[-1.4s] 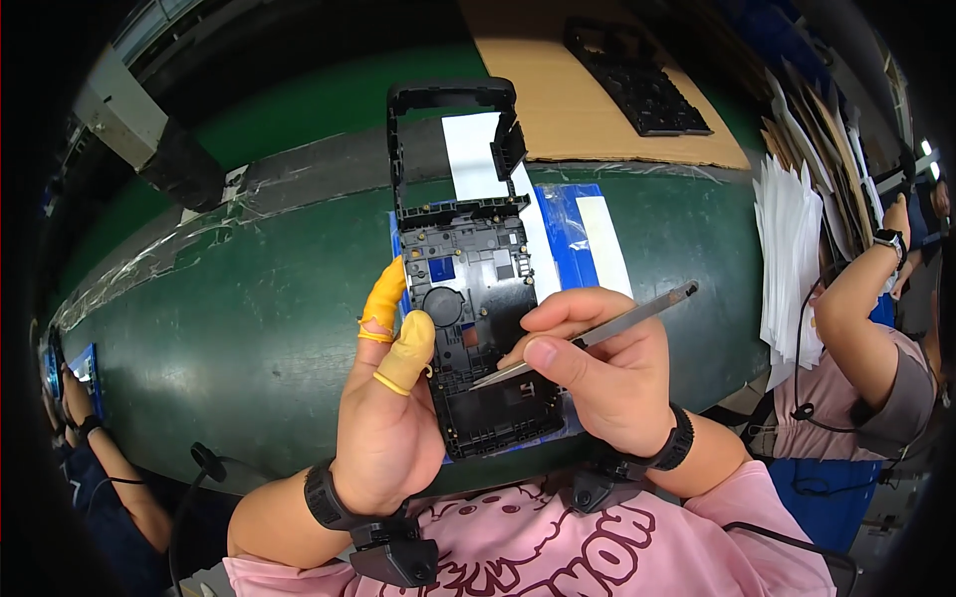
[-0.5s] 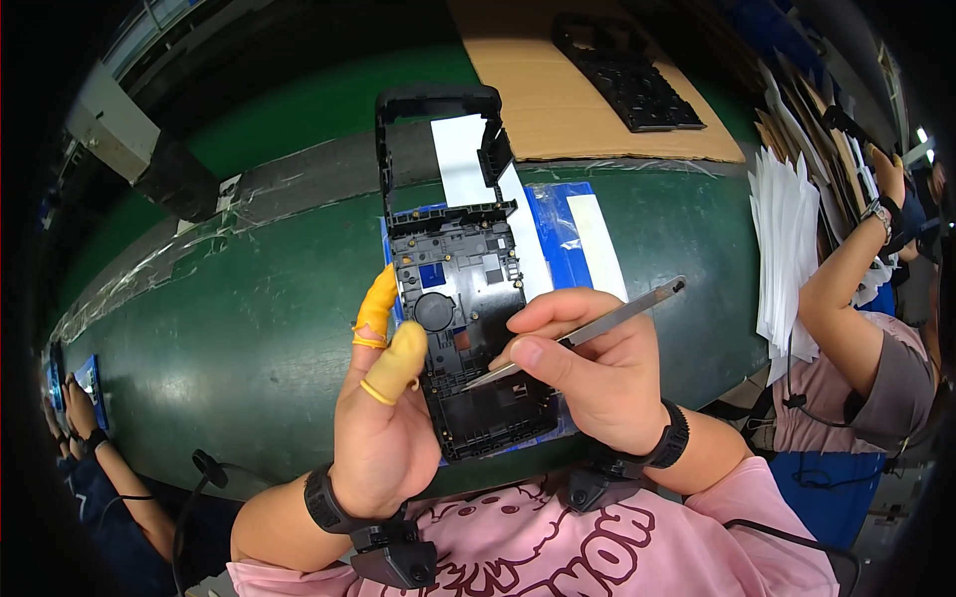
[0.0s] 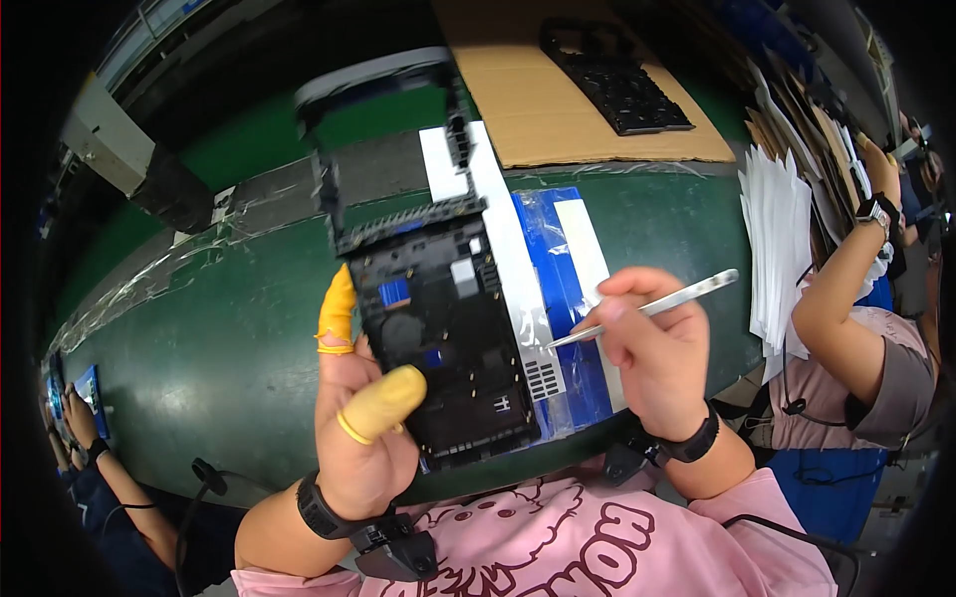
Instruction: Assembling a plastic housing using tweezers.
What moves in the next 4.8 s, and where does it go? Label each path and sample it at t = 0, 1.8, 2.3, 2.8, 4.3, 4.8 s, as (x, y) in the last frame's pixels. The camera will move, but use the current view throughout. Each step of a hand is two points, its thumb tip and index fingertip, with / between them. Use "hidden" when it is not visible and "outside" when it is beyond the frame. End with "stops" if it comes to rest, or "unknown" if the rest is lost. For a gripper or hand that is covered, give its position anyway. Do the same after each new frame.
metal tweezers: (645, 310) (551, 341) hidden hidden (678, 278) (644, 338)
black plastic housing: (426, 284) (444, 318) (449, 313) hidden (377, 52) (377, 52)
black plastic housing: hidden (550, 81) (550, 81) (550, 81) (539, 69) (570, 218)
left hand: (416, 381)/(366, 262) (383, 330)/(403, 276) (388, 326)/(406, 272) unknown
right hand: (619, 303)/(617, 280) (503, 351)/(494, 313) unknown

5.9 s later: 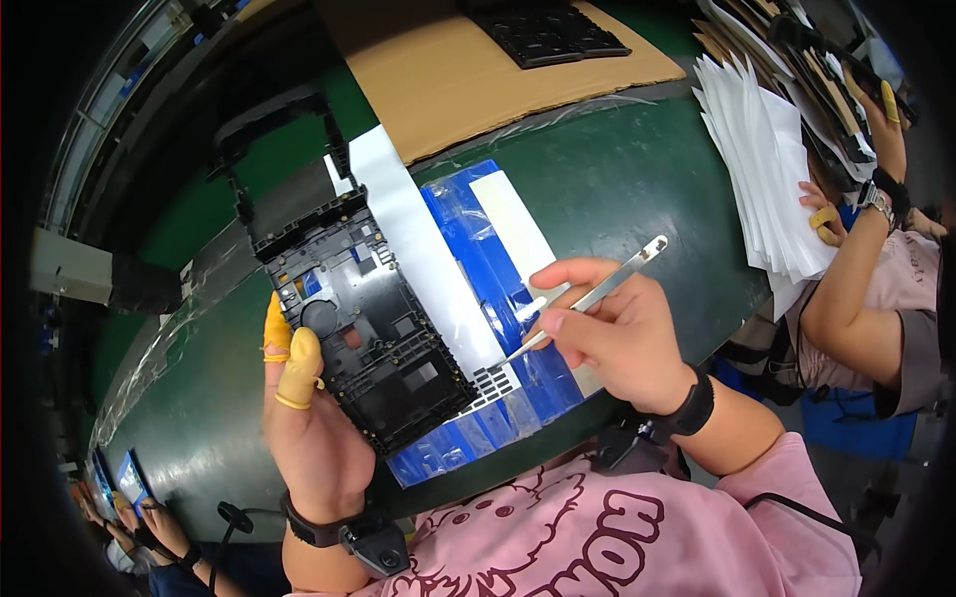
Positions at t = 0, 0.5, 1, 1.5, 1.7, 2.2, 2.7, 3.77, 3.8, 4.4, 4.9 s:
metal tweezers: (586, 301) (501, 321) (504, 324) (503, 326) (505, 326) (592, 299) (560, 318) (453, 295) (451, 294) (476, 299) (494, 266)
black plastic housing: (344, 291) (375, 302) (371, 304) (373, 305) (373, 307) (273, 294) (246, 314) (352, 314) (358, 308) (369, 303) (365, 313)
left hand: (300, 331)/(301, 283) (346, 339)/(342, 284) (354, 342)/(345, 283) (349, 340)/(344, 285) (355, 347)/(339, 284) (325, 391)/(253, 281) (193, 343)/(221, 300) (295, 337)/(328, 291) (299, 336)/(333, 293) (311, 334)/(347, 292) (308, 339)/(344, 296)
right hand: (553, 320)/(541, 285) (465, 348)/(450, 297) (474, 341)/(459, 295) (470, 347)/(455, 300) (469, 346)/(456, 301) (555, 312)/(548, 271) (534, 331)/(527, 297) (431, 319)/(417, 258) (425, 324)/(412, 267) (445, 318)/(430, 268) unknown

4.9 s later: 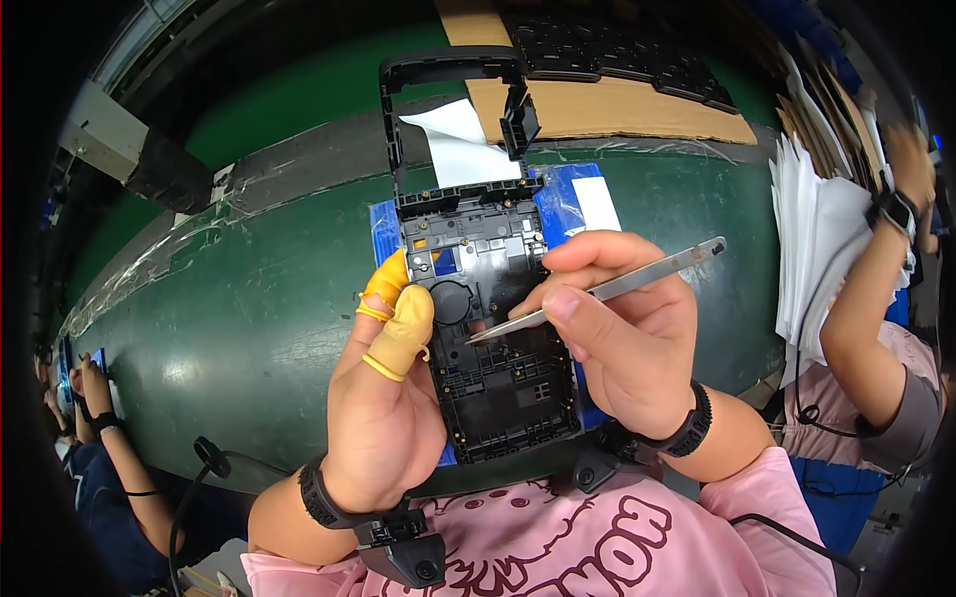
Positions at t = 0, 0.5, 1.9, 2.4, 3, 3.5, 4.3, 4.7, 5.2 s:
metal tweezers: (629, 261) (650, 237) (694, 197) (670, 322) (661, 321) (616, 298) (611, 306) (638, 279) (651, 327)
black plastic housing: (480, 269) (474, 260) (355, 60) stops
black plastic housing: (556, 42) (556, 42) (493, 117) (466, 225) (484, 219) (513, 245) (496, 248) (494, 242) (457, 237)
left hand: (402, 279)/(440, 246) (444, 303)/(432, 235) (369, 128)/(389, 105) (336, 268)/(341, 183) (328, 229)/(350, 191) (415, 245)/(432, 206) (435, 263)/(423, 206) (481, 352)/(412, 199) (326, 238)/(362, 186)

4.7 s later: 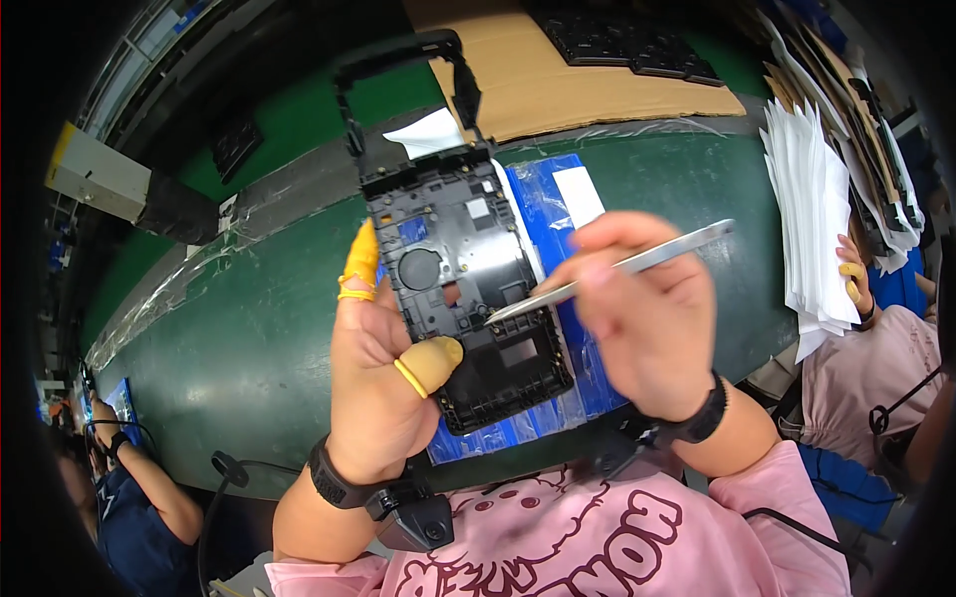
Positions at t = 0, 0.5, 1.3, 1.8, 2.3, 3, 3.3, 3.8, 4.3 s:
metal tweezers: (609, 273) (640, 319) (606, 283) (582, 279) (582, 281) (619, 243) (598, 264) stops
black plastic housing: (453, 251) (401, 248) (465, 265) (470, 266) (472, 265) (475, 263) (492, 264) stops
left hand: (460, 354)/(389, 215) (310, 260)/(340, 209) (381, 262)/(408, 217) (396, 271)/(430, 224) unknown
right hand: (591, 274)/(585, 237) (609, 327)/(604, 300) (566, 305)/(559, 247) (550, 291)/(543, 249) (550, 296)/(544, 254) (599, 236)/(584, 204) (560, 279)/(550, 241) stops

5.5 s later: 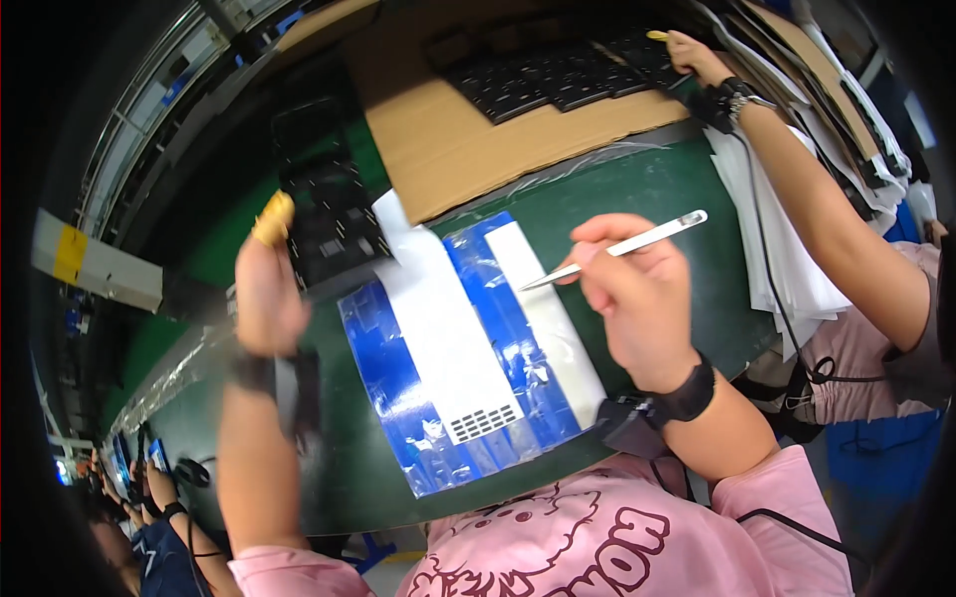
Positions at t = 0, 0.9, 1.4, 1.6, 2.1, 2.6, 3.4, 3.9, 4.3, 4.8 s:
metal tweezers: (615, 251) (601, 253) (547, 365) (554, 364) (553, 365) (495, 371) (496, 371) (495, 372) (502, 364) (544, 374)
black plastic housing: (487, 81) (357, 91) (303, 364) (317, 353) (328, 347) (397, 347) (399, 347) (399, 349) (405, 342) (291, 371)
left hand: (278, 211)/(303, 197) (296, 115)/(323, 108) (268, 396)/(272, 344) (271, 377)/(279, 335) (300, 364)/(300, 325) (366, 373)/(369, 328) (365, 374)/(369, 329) (368, 375)/(370, 328) (415, 411)/(370, 326) (280, 401)/(262, 327)
right hand: (582, 254)/(579, 238) (575, 252)/(564, 245) (512, 380)/(507, 371) (518, 383)/(512, 367) (518, 381)/(512, 368) (470, 385)/(459, 356) (473, 384)/(462, 356) (471, 384)/(458, 359) (474, 377)/(461, 356) (514, 384)/(507, 364)

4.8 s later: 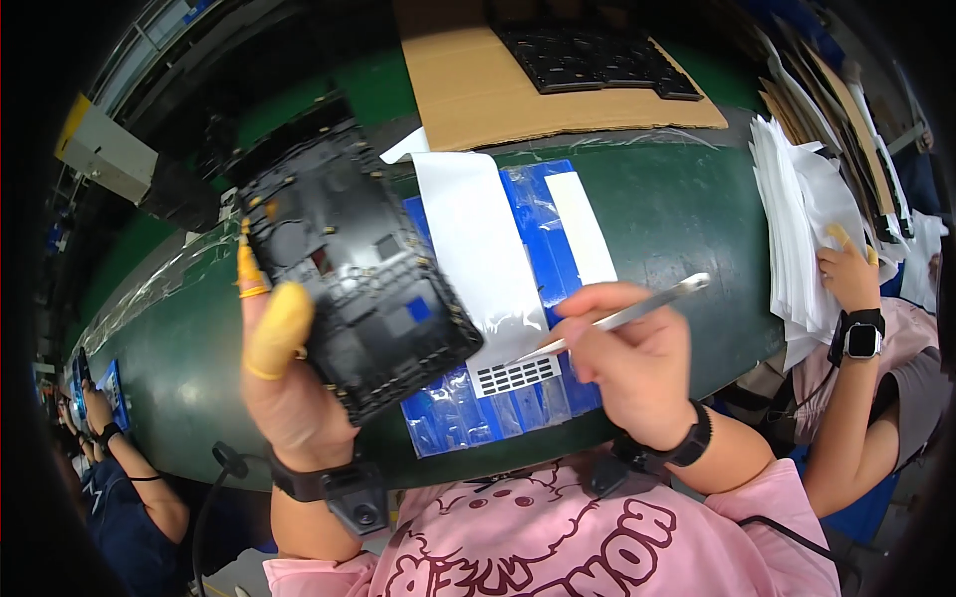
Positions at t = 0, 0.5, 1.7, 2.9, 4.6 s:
metal tweezers: (612, 321) (601, 327) (571, 279) (569, 276) (693, 197)
black plastic housing: (336, 254) (307, 255) (463, 266) (458, 269) hidden
black plastic housing: (550, 54) (550, 54) (550, 54) (550, 54) (337, 216)
left hand: (300, 298)/(287, 209) (228, 278)/(272, 232) (404, 275)/(428, 249) (408, 284)/(426, 247) (276, 252)/(306, 194)
right hand: (578, 328)/(572, 305) (558, 338)/(549, 317) (538, 289)/(530, 260) (541, 276)/(534, 249) (666, 189)/(660, 178)

